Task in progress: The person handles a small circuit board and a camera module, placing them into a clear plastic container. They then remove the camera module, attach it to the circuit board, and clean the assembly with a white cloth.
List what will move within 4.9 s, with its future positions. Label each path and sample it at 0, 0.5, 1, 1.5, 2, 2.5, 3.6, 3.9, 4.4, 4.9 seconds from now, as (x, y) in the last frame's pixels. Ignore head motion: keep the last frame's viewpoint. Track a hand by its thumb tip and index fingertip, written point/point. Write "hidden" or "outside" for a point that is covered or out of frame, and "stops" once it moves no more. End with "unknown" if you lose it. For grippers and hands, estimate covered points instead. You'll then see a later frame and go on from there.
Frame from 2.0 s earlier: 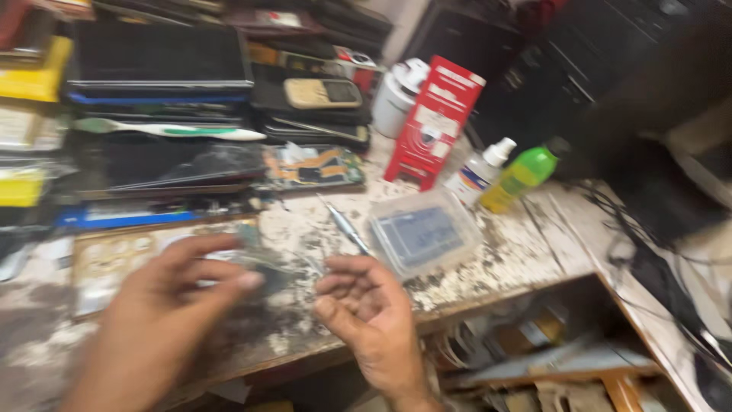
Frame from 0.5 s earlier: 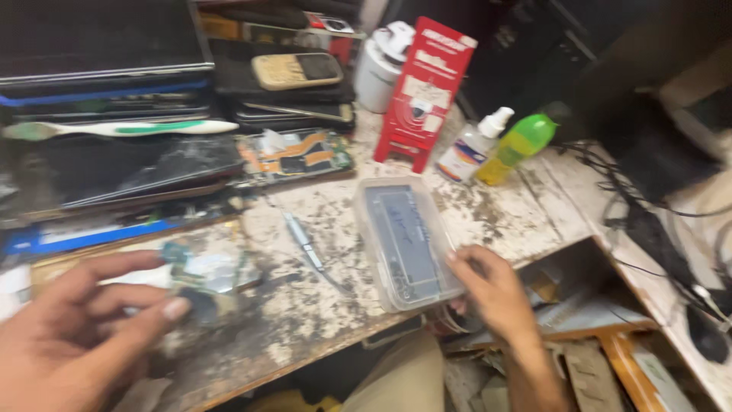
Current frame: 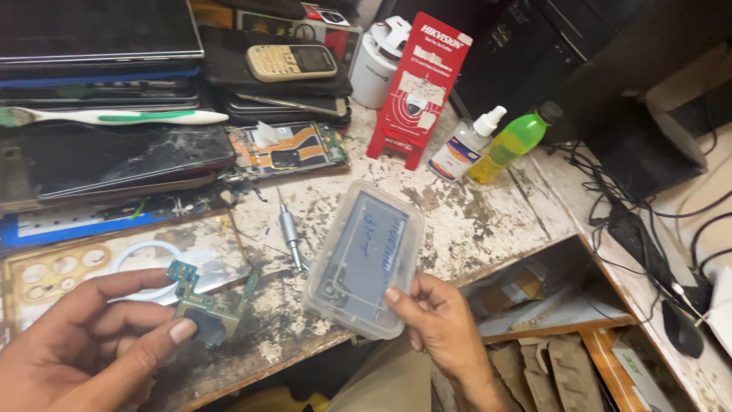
small green circuit board: (210, 309) (202, 316) (199, 324) (252, 362) (352, 379) (349, 374) hidden hidden (235, 329) (205, 331)
clear plastic container with hinged lid: (366, 259) (362, 256) (364, 253) (355, 260) (352, 258) (345, 259) (356, 254) (364, 252) (352, 259) (352, 259)
dark blue phone back cover: (365, 259) (362, 257) (364, 253) (354, 259) (350, 261) (350, 261) (361, 261) (382, 229) (455, 221) (439, 226)
left hand: (176, 338)/(158, 286) (168, 339)/(151, 293) (167, 342)/(153, 297) (217, 382)/(209, 327) (316, 393)/(343, 350) (318, 392)/(345, 350) (325, 347)/(343, 337) (309, 333)/(329, 322) (204, 350)/(189, 297) (172, 348)/(139, 310)
right hand: (394, 294)/(402, 310) (418, 228)/(421, 240) (424, 240)/(431, 265) (430, 265)/(443, 270) (448, 162)/(435, 153) (366, 226)/(354, 198) (380, 243)/(366, 220) (417, 203)/(407, 195) (481, 224)/(478, 207) (460, 225)/(459, 212)

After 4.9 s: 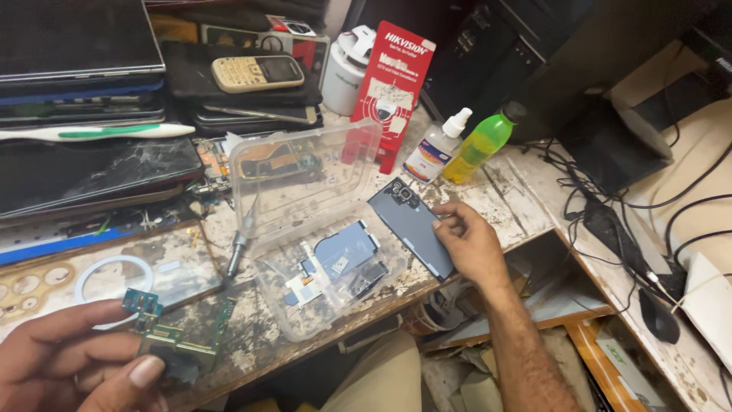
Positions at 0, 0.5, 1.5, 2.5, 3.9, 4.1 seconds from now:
small green circuit board: (180, 341) (172, 348) (155, 357) (149, 360) (29, 393) (20, 396)
dark blue phone back cover: (414, 227) (389, 248) stops
small clear bag of screws and tiny parts: (343, 265) (343, 265) (368, 254) (374, 245) hidden (125, 287)
left hand: (144, 359)/(109, 322) (137, 370)/(92, 335) (116, 378)/(79, 334) (124, 373)/(76, 334) (22, 405)/outside (46, 406)/(4, 370)
right hand: (435, 225)/(434, 213) (388, 251)/(386, 233) (366, 264)/(364, 248) (389, 245)/(393, 243) (160, 289)/(136, 267) (171, 321)/(136, 290)

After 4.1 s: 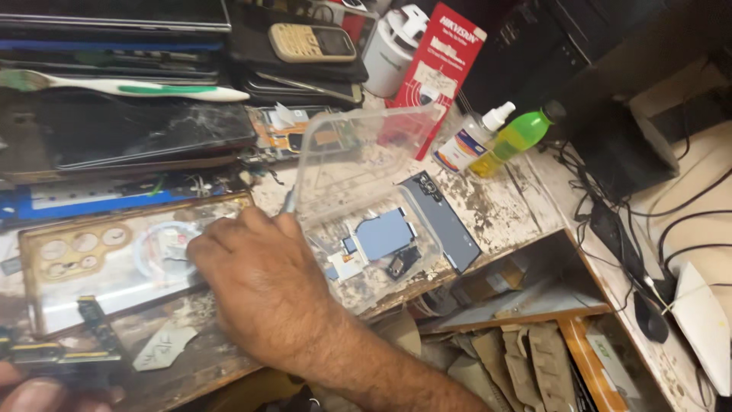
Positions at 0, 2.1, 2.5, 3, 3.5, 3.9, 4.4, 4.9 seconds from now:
small green circuit board: (63, 349) hidden (88, 338) (88, 341) (88, 343) (136, 312) (99, 322) (66, 350)
blue charging coil sheet with metal plate: (374, 239) (361, 215) (389, 202) (415, 181) (410, 209) (362, 203) (149, 242) (164, 248)
right hand: (228, 287)/(198, 253) (374, 204)/(374, 194) (428, 192)/(420, 185) (444, 175)/(443, 166) (436, 212)/(437, 202) (405, 206)/(397, 183) (175, 220)/(156, 195) (336, 216)/(321, 198)

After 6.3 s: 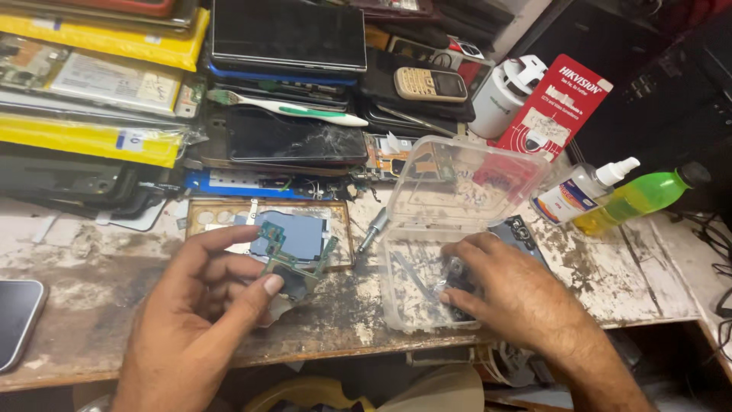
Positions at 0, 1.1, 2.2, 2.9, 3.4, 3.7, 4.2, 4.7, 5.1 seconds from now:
small green circuit board: (292, 265) (368, 246) (443, 214) (440, 216) (445, 215) (455, 226) (455, 227) (470, 244) (474, 248)
small clear bag with camera module: (457, 272) (457, 261) (474, 248) (465, 253) (475, 249) (473, 267) (470, 265) (463, 280) (469, 287)
left hand: (267, 289)/(256, 242) (390, 272)/(386, 248) (460, 248)/(457, 199) (458, 251)/(456, 199) (472, 255)/(463, 193) (485, 265)/(475, 204) (485, 261)/(474, 196) (485, 277)/(494, 215) (484, 284)/(499, 221)
right hand: (445, 300)/(449, 251) (489, 246)/(484, 234) (517, 242)/(515, 228) (497, 253)/(495, 239) (498, 257)/(515, 240) (473, 290)/(493, 261) (481, 282)/(487, 258) (479, 276)/(472, 271) (484, 273)/(475, 270)

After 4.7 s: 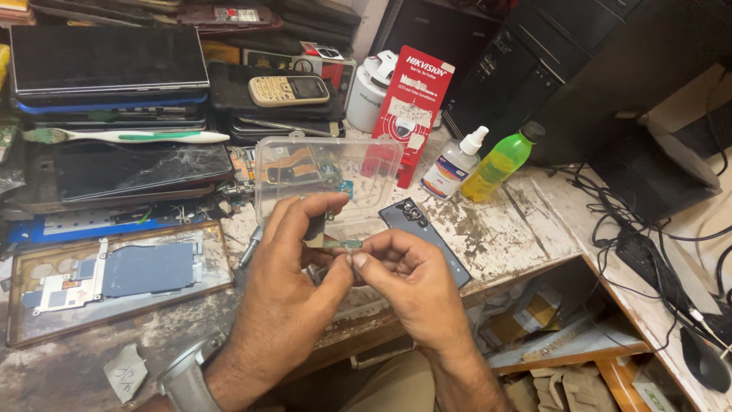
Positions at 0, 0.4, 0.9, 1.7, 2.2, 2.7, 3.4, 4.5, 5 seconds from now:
small green circuit board: (326, 228) (332, 231) (328, 222) (332, 221) (313, 184) (295, 194) (283, 198) (372, 178) (344, 161)
small clear bag with camera module: (352, 265) (360, 271) (361, 258) (362, 259) (365, 231) (366, 237) (345, 256) (384, 250) (378, 240)
left hand: (348, 256)/(341, 196) (350, 263)/(348, 200) (356, 248)/(339, 194) (348, 253)/(348, 191) (334, 226)/(322, 175) (331, 223)/(309, 164) (322, 234)/(304, 172) (384, 224)/(411, 156) (363, 204)/(382, 135)
right hand: (361, 258)/(356, 255) (364, 254)/(358, 254) (364, 249)/(369, 247) (365, 245)/(374, 238) (388, 241)/(403, 237) (399, 250)/(401, 245) (381, 262)/(373, 257) (392, 256)/(377, 246) (395, 252)/(382, 239)

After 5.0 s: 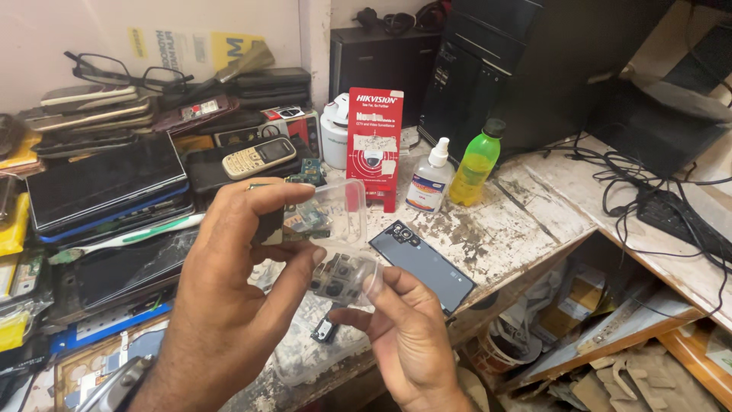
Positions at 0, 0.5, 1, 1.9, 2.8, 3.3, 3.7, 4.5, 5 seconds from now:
small green circuit board: (280, 223) (266, 225) (274, 233) (271, 232) (260, 247) (275, 252) (277, 254) (139, 322) (179, 322)
small clear bag with camera module: (345, 278) (335, 271) (342, 269) (327, 283) (330, 287) (321, 297) (324, 299) (358, 273) (347, 286)
left hand: (311, 254)/(306, 192) (305, 258)/(289, 202) (308, 261)/(294, 206) (307, 255)/(286, 201) (303, 268)/(269, 212) (311, 276)/(288, 220) (305, 283)/(293, 222) (163, 318)/(176, 291) (173, 332)/(165, 308)
right hand: (375, 282)/(362, 272) (365, 286)/(353, 281) (370, 279)/(360, 273) (353, 286)/(348, 283) (358, 292)/(357, 284) (336, 300)/(336, 293) (346, 298)/(347, 290) (388, 266)/(379, 258) (375, 276)/(371, 269)

